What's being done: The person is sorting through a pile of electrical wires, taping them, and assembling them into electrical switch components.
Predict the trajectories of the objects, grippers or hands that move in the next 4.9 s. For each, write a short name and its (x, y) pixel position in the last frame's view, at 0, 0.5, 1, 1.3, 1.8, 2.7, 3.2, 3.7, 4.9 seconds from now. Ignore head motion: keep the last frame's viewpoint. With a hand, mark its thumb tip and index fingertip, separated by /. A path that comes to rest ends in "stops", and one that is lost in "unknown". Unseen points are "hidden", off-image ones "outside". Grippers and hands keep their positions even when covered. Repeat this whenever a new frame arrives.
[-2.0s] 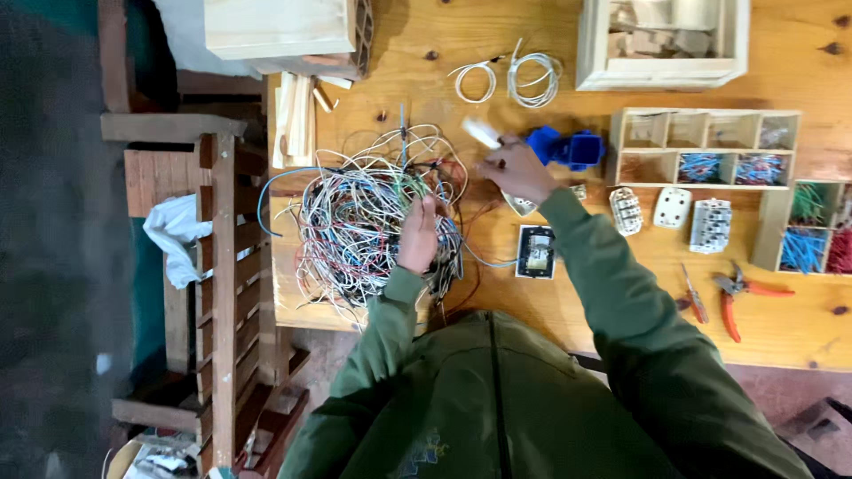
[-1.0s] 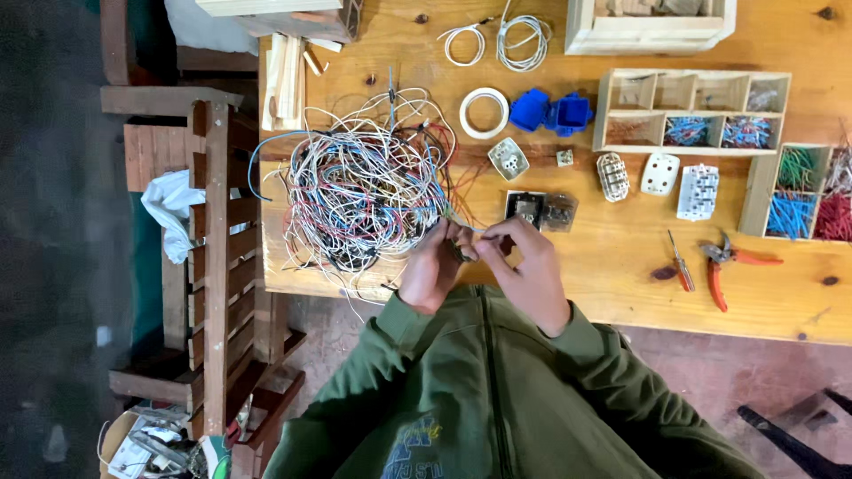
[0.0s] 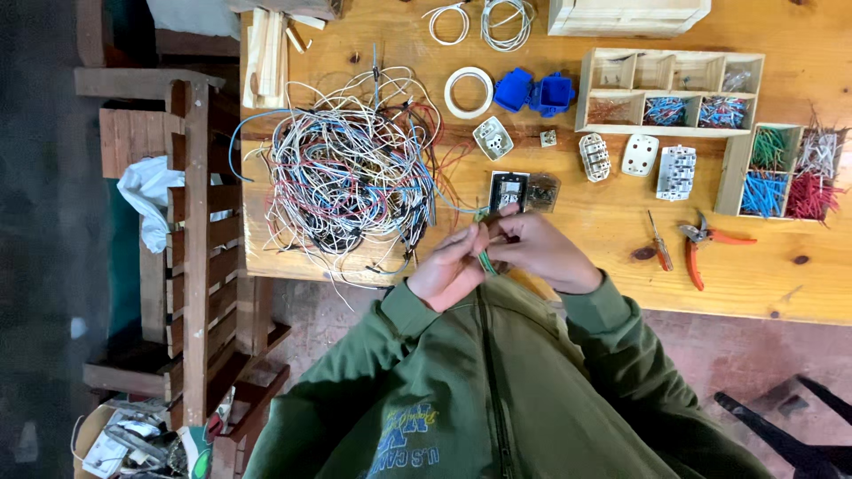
green wire coil: (483, 243) (484, 243) (500, 253) (502, 255) (477, 225) (492, 265) (483, 275) (488, 263) (506, 279)
small strip of white tape: hidden hidden hidden hidden (520, 241) (512, 236) (496, 241) (481, 246) (511, 282)
left hand: (472, 224)/(471, 247) (477, 211)/(477, 240) (497, 230)/(496, 260) (502, 227)/(508, 261) (489, 222)/(505, 248) (481, 256)/(496, 247) (466, 240)/(466, 246) (462, 236)/(468, 241) (500, 278)/(502, 281)
right hand: (474, 244)/(473, 246) (493, 240)/(484, 247) (499, 262)/(499, 267) (509, 268)/(500, 271) (498, 254)/(494, 250) (500, 254)/(494, 252) (483, 245)/(470, 238) (502, 249)/(498, 234) (507, 261)/(481, 256)

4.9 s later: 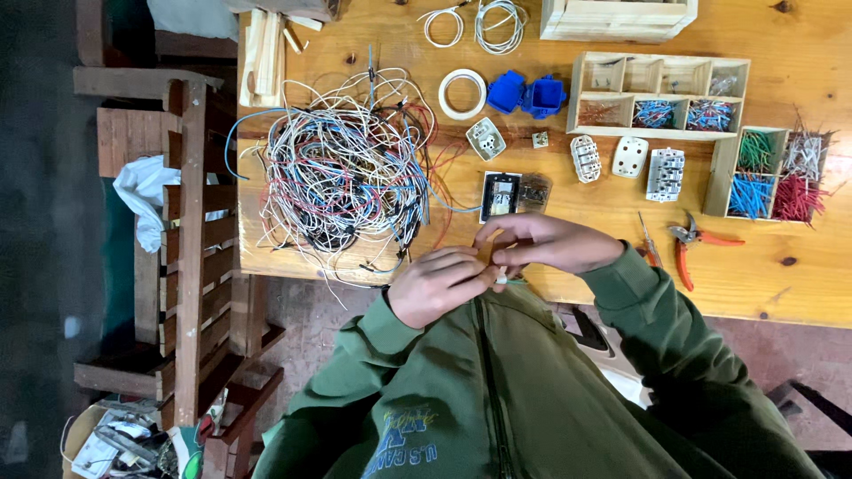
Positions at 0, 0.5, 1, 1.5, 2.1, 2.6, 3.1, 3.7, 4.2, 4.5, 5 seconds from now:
green wire coil: (495, 273) (497, 270) (487, 261) (483, 273) (459, 212) (442, 122) (411, 51) (403, 31) stops
light blue wire: (449, 208) (449, 208) (449, 208) (449, 208) (449, 208) (449, 208) (449, 208) (449, 208) (451, 217) (452, 224) (482, 208)
small strip of white tape: (501, 277) (493, 270) (487, 251) (465, 221) (442, 192) hidden hidden hidden hidden hidden hidden
left hand: (489, 271)/(491, 276) (477, 271)/(484, 267) (477, 255)/(481, 252) (470, 243)/(474, 251) (437, 188)/(444, 210) (415, 97)/(419, 106) (398, 47)/(394, 45) (340, 123)/(355, 131) (440, 241)/(443, 237) (443, 233)/(435, 212) (456, 254)/(477, 254)
right hand: (497, 257)/(473, 253) (494, 261)/(476, 237) (491, 253)/(491, 221) (492, 244)/(475, 232) (464, 203)/(471, 196) (453, 108)/(463, 124) (423, 50)/(426, 57) (425, 107)/(431, 111) (451, 223)/(445, 209) (472, 232)/(466, 227) (552, 207)/(550, 204)

